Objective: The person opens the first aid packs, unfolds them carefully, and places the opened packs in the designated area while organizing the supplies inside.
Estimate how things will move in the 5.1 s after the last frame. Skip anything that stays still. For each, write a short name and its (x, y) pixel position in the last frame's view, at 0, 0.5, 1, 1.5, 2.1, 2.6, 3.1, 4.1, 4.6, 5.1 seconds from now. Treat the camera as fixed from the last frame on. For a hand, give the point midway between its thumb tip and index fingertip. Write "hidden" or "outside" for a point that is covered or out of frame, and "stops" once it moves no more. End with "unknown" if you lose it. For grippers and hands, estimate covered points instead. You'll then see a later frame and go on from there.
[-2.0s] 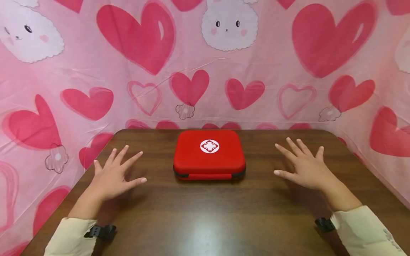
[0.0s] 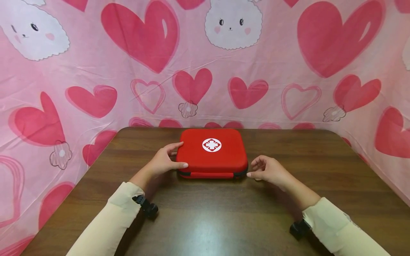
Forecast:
right hand: (251, 172) (248, 178) (242, 184) (240, 185) (246, 181) (248, 180) (254, 176) (252, 175) (250, 179) (250, 180)

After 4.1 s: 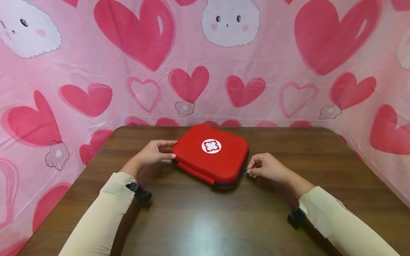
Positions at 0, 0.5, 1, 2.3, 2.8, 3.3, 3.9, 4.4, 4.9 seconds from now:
left hand: (176, 150) (181, 148) (183, 146) (183, 146) (185, 143) (178, 142) (190, 148) stops
right hand: (249, 173) (247, 177) (247, 179) (260, 161) (257, 158) (253, 167) (249, 178) (249, 168) (248, 158)

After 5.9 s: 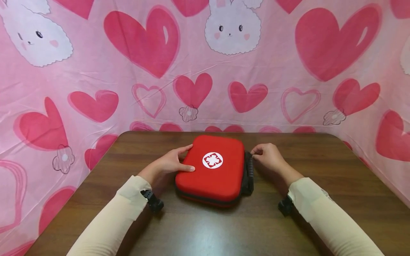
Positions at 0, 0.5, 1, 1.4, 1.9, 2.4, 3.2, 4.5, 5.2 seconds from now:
red first aid case: (212, 169) (210, 173) (208, 170) (202, 164) (203, 165) (206, 160) (208, 156) (214, 167) (215, 165)
left hand: (193, 157) (191, 159) (186, 151) (175, 142) (168, 167) (174, 159) (181, 149) (187, 155) (181, 159)
right hand: (253, 157) (252, 157) (252, 161) (246, 167) (247, 167) (248, 169) (246, 174) (261, 159) (262, 162)

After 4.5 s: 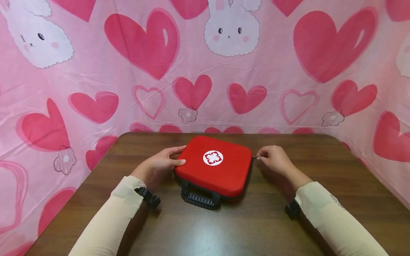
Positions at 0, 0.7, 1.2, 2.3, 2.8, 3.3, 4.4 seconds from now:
red first aid case: (213, 168) (214, 166) (210, 160) stops
left hand: (186, 155) (180, 160) (177, 148) (189, 150) (191, 151) (188, 150) (169, 158)
right hand: (260, 159) (261, 162) (253, 172) (248, 177) (249, 169) (249, 170) (200, 174)

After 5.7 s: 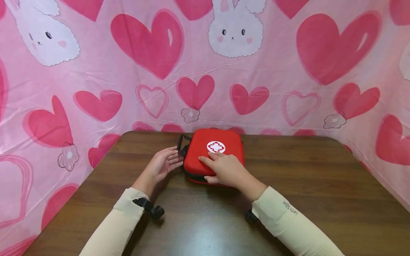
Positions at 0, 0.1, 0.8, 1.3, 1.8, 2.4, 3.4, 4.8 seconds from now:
red first aid case: (213, 156) (213, 156) (216, 154) (216, 153) (218, 152) (225, 154) (238, 156) (234, 161)
left hand: (177, 151) (179, 151) (187, 146) (187, 153) (185, 163) (186, 165) (185, 164) (177, 162)
right hand: (202, 170) (201, 170) (205, 166) (214, 156) (228, 152) (246, 146) (287, 139) (295, 170)

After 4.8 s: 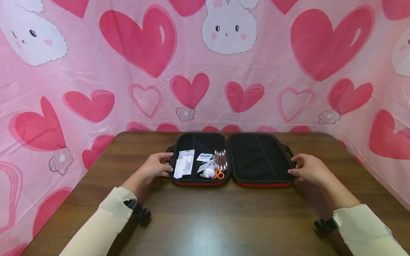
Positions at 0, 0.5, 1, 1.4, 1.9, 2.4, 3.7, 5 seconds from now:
clear packet of brown swabs: (220, 159) (220, 159) (220, 159) (222, 160) (222, 163) (229, 163) (276, 158) (279, 159)
right hand: (292, 168) (262, 159) (231, 158) (225, 160) (229, 160) (234, 158) (282, 150) (281, 150)

